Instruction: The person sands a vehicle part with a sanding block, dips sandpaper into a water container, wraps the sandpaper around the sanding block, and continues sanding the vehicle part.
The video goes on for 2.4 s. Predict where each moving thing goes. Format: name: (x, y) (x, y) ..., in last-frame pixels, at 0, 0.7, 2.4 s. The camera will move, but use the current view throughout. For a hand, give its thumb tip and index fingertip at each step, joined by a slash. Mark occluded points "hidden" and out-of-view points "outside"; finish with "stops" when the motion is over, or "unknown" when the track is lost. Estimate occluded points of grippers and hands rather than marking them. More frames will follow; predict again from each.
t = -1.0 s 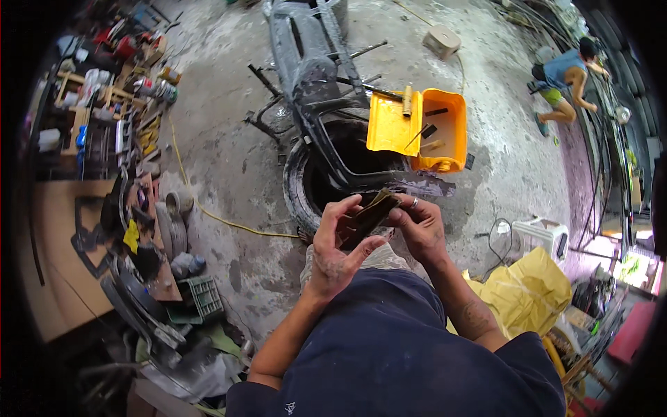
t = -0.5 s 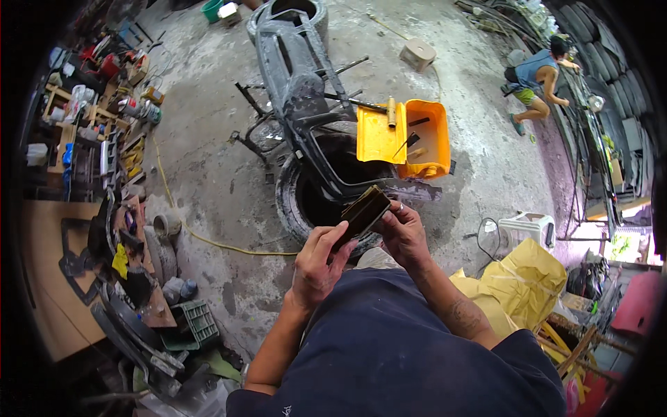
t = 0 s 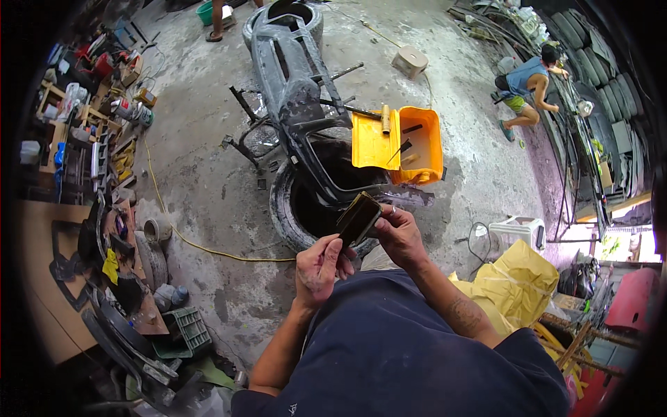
dark folded sandpaper around a sanding block: (357, 219) (364, 199) (338, 195)
left hand: (336, 239)/(347, 239) (373, 204)/(362, 183) (337, 193)/(331, 192)
right hand: (376, 219)/(365, 207) (378, 192)/(373, 187) (415, 161)/(413, 163)

